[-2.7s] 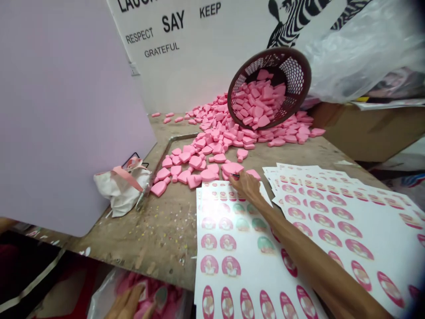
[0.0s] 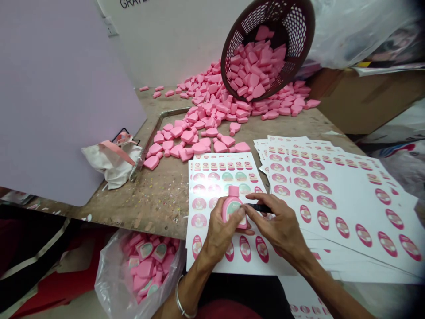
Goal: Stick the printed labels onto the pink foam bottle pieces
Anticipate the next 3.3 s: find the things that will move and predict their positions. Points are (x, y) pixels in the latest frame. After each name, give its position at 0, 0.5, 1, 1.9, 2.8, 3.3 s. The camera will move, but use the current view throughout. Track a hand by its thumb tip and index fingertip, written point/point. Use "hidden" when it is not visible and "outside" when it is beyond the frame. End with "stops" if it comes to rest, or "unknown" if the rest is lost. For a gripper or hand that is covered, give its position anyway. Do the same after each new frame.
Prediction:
pink foam bottle: (233, 208) (167, 258) hidden hidden hidden hidden
pink foam bottle: (151, 162) (151, 162) (148, 156) (219, 190) stops
black tweezers: (259, 207) (263, 206) (266, 205) (243, 186) (245, 189) (244, 191)
green round label: (229, 188) (229, 188) (229, 188) (229, 188) (229, 187) (221, 193)
left hand: (239, 205)/(240, 201) (175, 256)/(180, 249) (157, 156)/(153, 158) (224, 184)/(222, 186) (220, 182)/(219, 185) (203, 179)/(223, 181)

